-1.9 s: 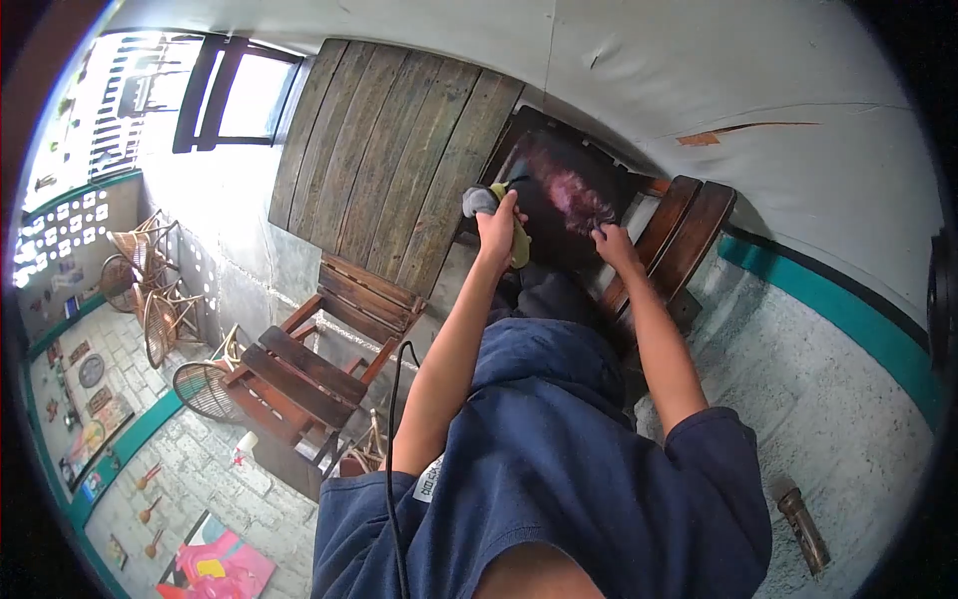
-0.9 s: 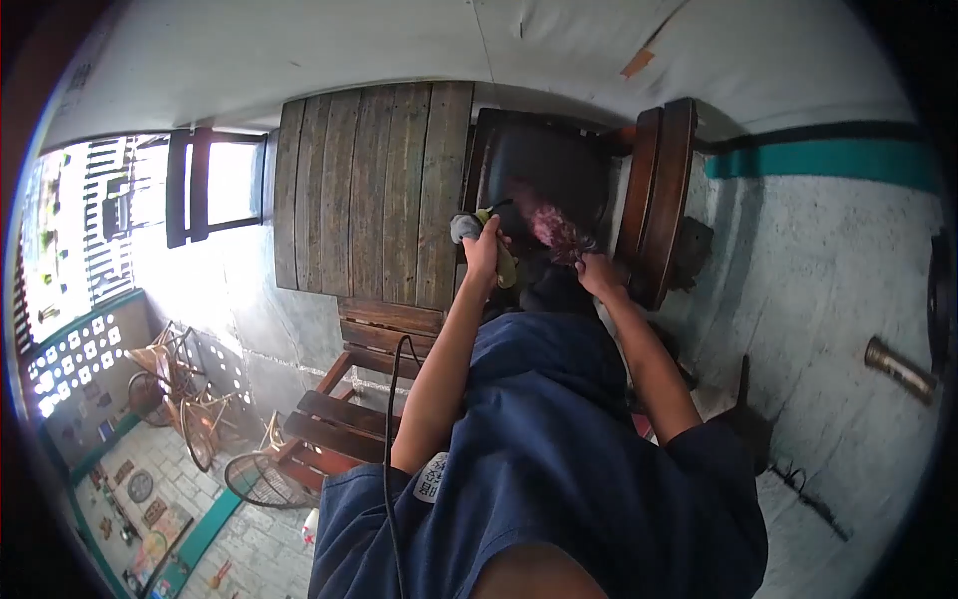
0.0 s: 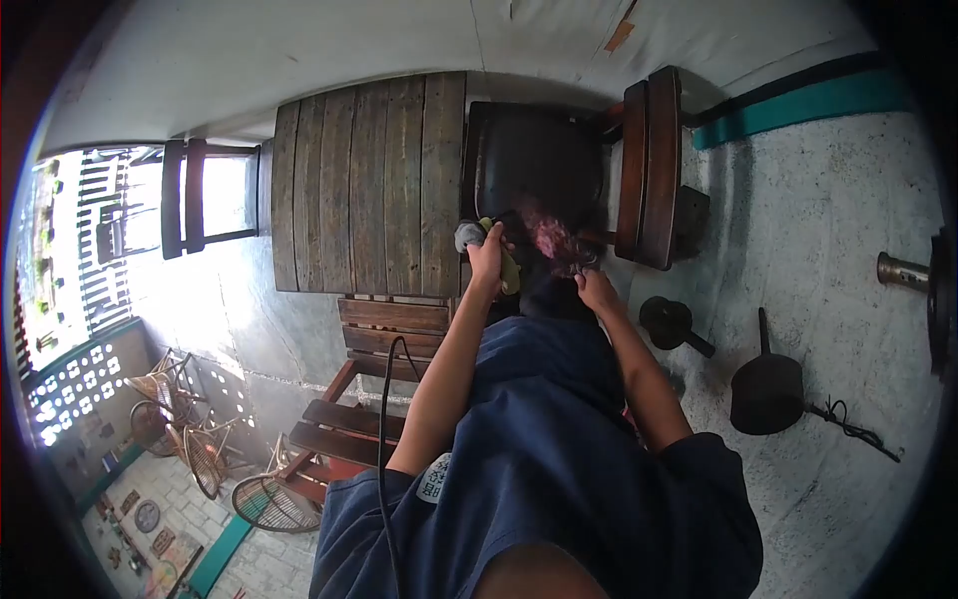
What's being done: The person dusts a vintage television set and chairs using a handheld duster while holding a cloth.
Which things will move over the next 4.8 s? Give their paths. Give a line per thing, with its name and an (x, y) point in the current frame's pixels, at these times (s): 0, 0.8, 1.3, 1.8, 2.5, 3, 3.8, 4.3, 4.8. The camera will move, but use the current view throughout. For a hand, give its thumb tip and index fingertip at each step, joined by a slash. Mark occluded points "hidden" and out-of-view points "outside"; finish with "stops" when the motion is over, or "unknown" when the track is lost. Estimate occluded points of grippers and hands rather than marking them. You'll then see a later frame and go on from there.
maroon fluffy duster: (552, 240) (559, 145) (583, 158) (585, 209) (587, 252) (589, 261) (584, 186) (583, 184) (575, 258)
yellow-green and grey cloth bundle: (486, 244) (533, 119) (563, 121) (564, 166) (544, 206) (556, 247) (557, 156) (555, 139) (557, 237)
left hand: (500, 223)/(498, 231) (552, 106)/(546, 116) (584, 117)/(578, 122) (585, 161)/(577, 164) (566, 194)/(559, 200) (578, 236)/(571, 238) (578, 150)/(573, 152) (578, 134)/(572, 140) (576, 224)/(569, 227)
right hand: (575, 275)/(582, 274) (568, 180)/(569, 187) (589, 194)/(591, 195) (581, 245)/(583, 250) (583, 288)/(586, 293) (591, 306)/(595, 305) (583, 212)/(589, 215) (579, 215)/(580, 220) (586, 298)/(588, 299)

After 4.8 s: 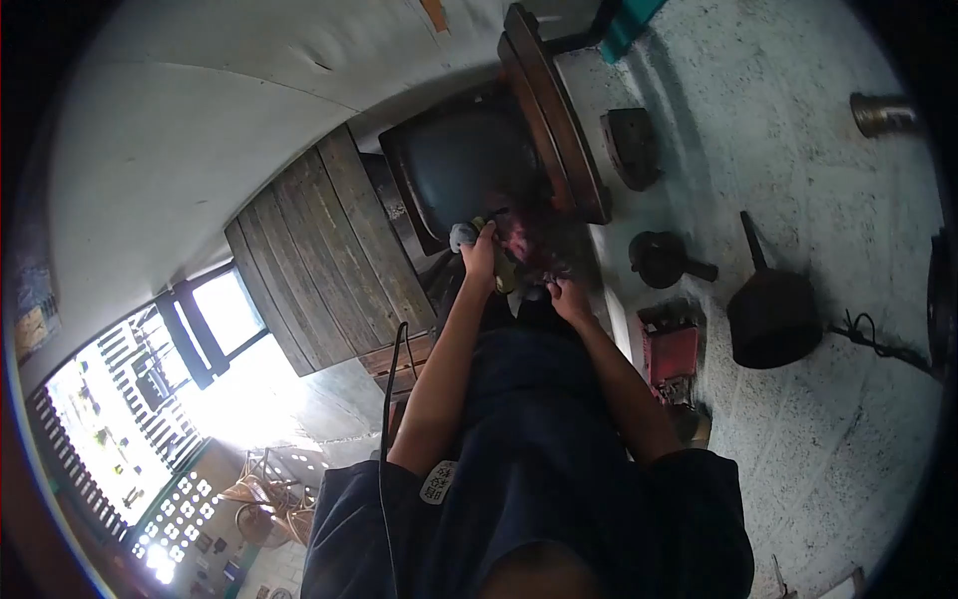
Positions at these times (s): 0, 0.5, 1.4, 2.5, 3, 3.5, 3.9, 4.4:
maroon fluffy duster: (522, 244) (523, 233) (494, 155) (517, 231) (477, 148) (482, 166) (514, 248) (504, 244)
yellow-green and grey cloth bundle: (479, 244) (472, 247) (411, 156) (452, 236) (402, 150) (397, 161) (455, 271) (431, 256)
left hand: (491, 222)/(488, 228) (486, 228)/(484, 233) (428, 135)/(427, 142) (464, 213)/(463, 220) (418, 128)/(417, 136) (408, 137)/(408, 147) (464, 247)/(464, 254) (440, 235)/(440, 243)
right hand: (549, 279)/(554, 278) (547, 271)/(552, 267) (503, 185)/(514, 181) (532, 272)/(541, 272) (481, 184)/(492, 185) (494, 202)/(503, 202) (540, 284)/(546, 280) (523, 280)/(533, 283)

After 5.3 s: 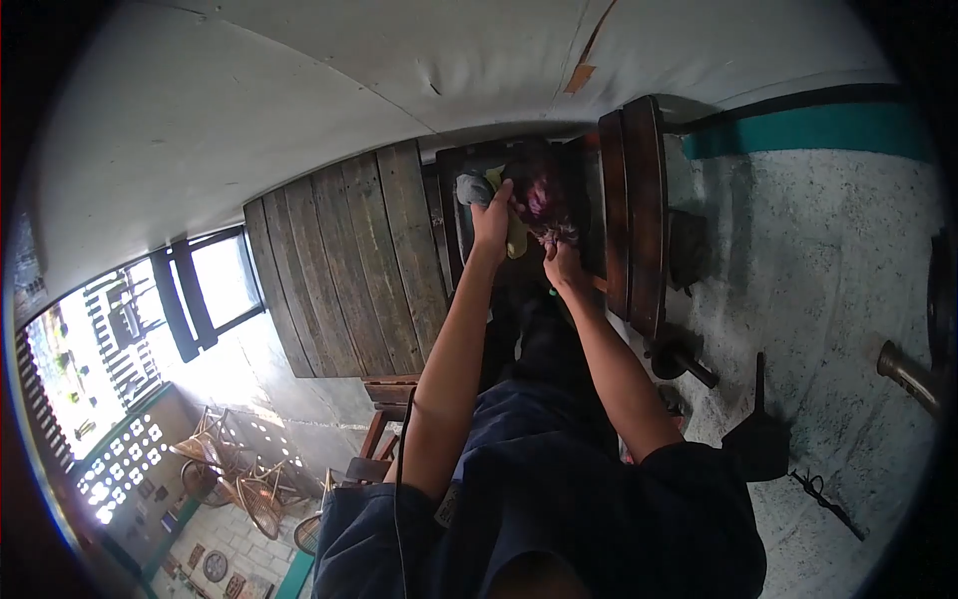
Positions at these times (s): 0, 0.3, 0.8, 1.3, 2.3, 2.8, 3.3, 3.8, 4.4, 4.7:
maroon fluffy duster: (545, 198) (548, 250) (541, 323) (546, 305) (484, 233) (514, 309) (511, 334) (505, 321) (488, 226) (487, 196)
yellow-green and grey cloth bundle: (489, 198) (475, 260) (466, 335) (467, 318) (436, 249) (452, 328) (461, 364) (465, 349) (433, 274) (410, 213)
left hand: (510, 183)/(509, 189) (494, 243)/(491, 250) (482, 321)/(478, 324) (483, 302)/(479, 306) (448, 228)/(447, 236) (465, 313)/(465, 318) (476, 351)/(474, 353) (470, 333)/(472, 339) (442, 249)/(446, 256) (422, 192)/(426, 200)
right hand: (550, 240)/(555, 241) (553, 289)/(559, 286) (551, 365)/(557, 363) (553, 347)/(561, 347) (515, 269)/(522, 266) (548, 350)/(553, 346) (547, 367)/(552, 360) (543, 341)/(549, 334) (522, 252)/(528, 246) (516, 223)/(522, 216)

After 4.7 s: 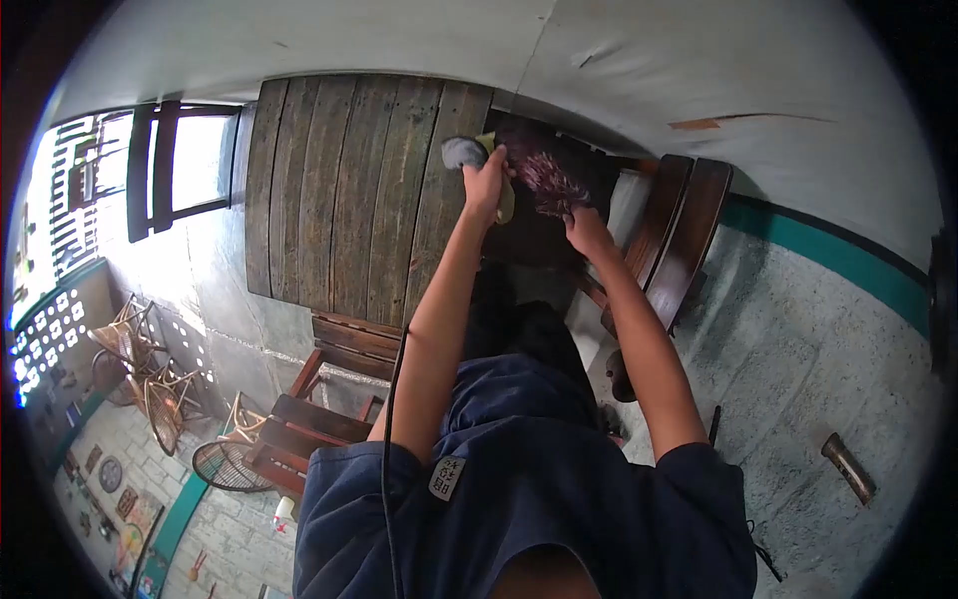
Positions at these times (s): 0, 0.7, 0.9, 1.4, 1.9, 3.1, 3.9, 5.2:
maroon fluffy duster: (546, 177) (542, 266) (546, 289) (560, 228) (579, 189) (545, 311) (556, 228) (542, 322)
yellow-green and grey cloth bundle: (479, 162) (484, 275) (498, 305) (513, 246) (533, 155) (495, 318) (524, 216) (496, 327)
left hand: (503, 147)/(501, 155) (499, 252)/(497, 261) (512, 282)/(510, 292) (530, 224)/(527, 232) (556, 144)/(552, 151) (513, 305)/(510, 310) (546, 203)/(543, 210) (518, 317)/(514, 322)
right hand: (565, 215)/(571, 211) (573, 308)/(583, 307) (577, 325)/(584, 324) (592, 263)/(595, 264) (595, 226)/(600, 229) (569, 348)/(574, 343) (581, 259)/(585, 258) (542, 356)/(545, 357)

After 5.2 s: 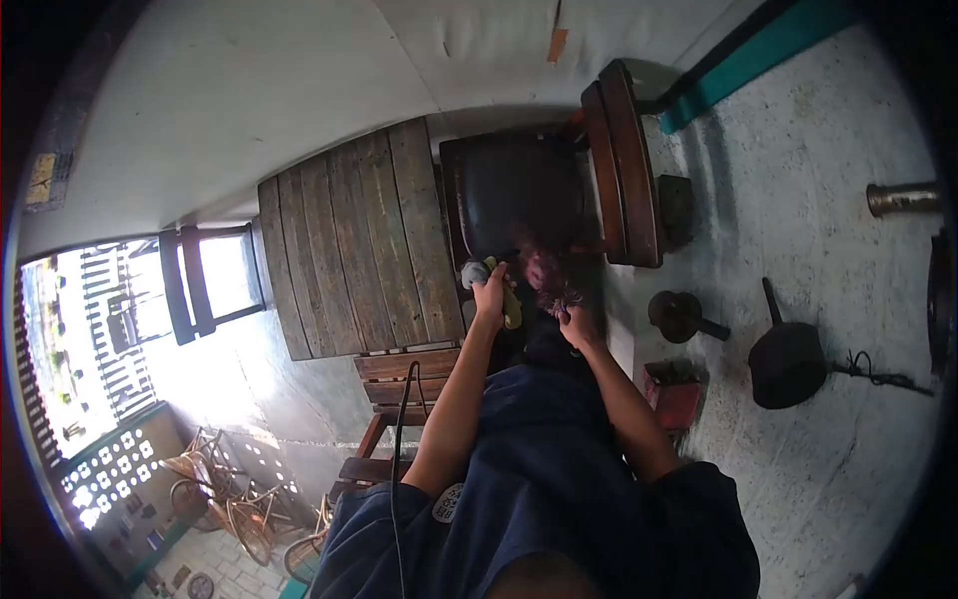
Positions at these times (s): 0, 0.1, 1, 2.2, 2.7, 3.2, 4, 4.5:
maroon fluffy duster: (546, 279) (539, 284) (556, 184) (556, 287) (564, 310) (638, 320) (671, 502) (587, 592)
yellow-green and grey cloth bundle: (489, 282) (493, 284) (517, 156) (514, 286) (540, 324) (600, 376) (654, 546) outside
left hand: (504, 264)/(505, 271) (507, 265)/(507, 271) (531, 139)/(528, 144) (534, 272)/(530, 276) (561, 311)/(556, 311) (619, 360)/(613, 354) (665, 547)/(666, 541) outside
right hand: (561, 311)/(567, 313) (563, 316)/(569, 315) (569, 216)/(571, 211) (561, 326)/(565, 327) (578, 373)/(580, 373) (607, 428)/(618, 418) (570, 527)/(582, 519) (530, 577)/(539, 577)

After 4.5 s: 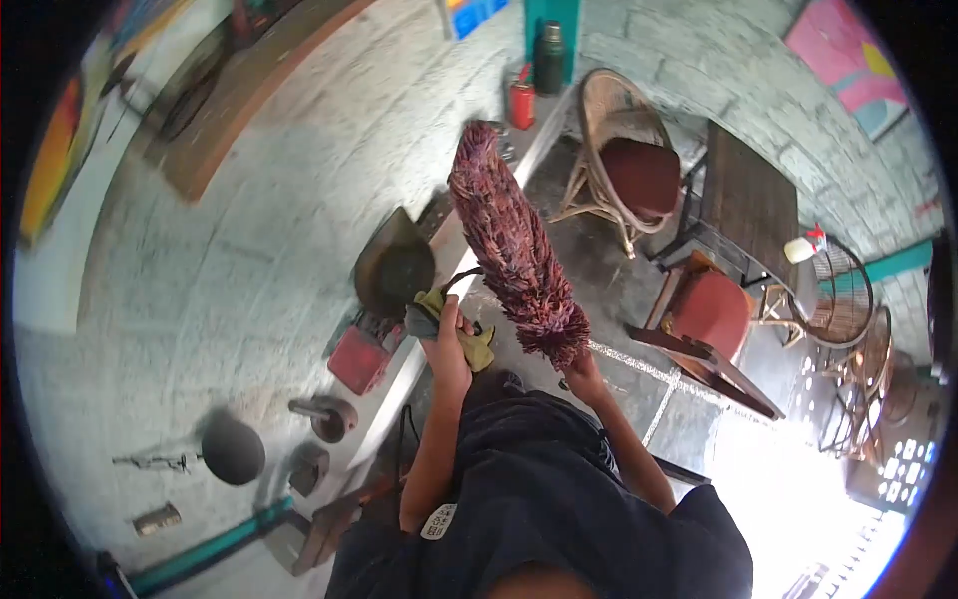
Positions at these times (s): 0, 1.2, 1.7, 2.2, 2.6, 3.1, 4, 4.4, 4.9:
maroon fluffy duster: (513, 247) (687, 214) (674, 210) (678, 201) (685, 204) (683, 211) (682, 219) (670, 210) (675, 196)
yellow-green and grey cloth bundle: (446, 326) (655, 163) (662, 160) (653, 154) (665, 161) (669, 170) (661, 176) (657, 173) (659, 168)
left hand: (452, 300)/(447, 301) (661, 146)/(658, 151) (668, 149)/(665, 154) (660, 144)/(659, 149) (670, 151)/(670, 155) (672, 158)/(672, 162) (667, 162)/(665, 168) (662, 158)/(661, 163) (661, 154)/(659, 158)
right hand: (560, 357)/(551, 346) (701, 245)/(702, 253) (697, 239)/(696, 242) (698, 224)/(698, 229) (703, 225)/(702, 230) (704, 234)/(701, 235) (699, 243)/(697, 243) (701, 238)/(697, 235) (704, 218)/(702, 219)

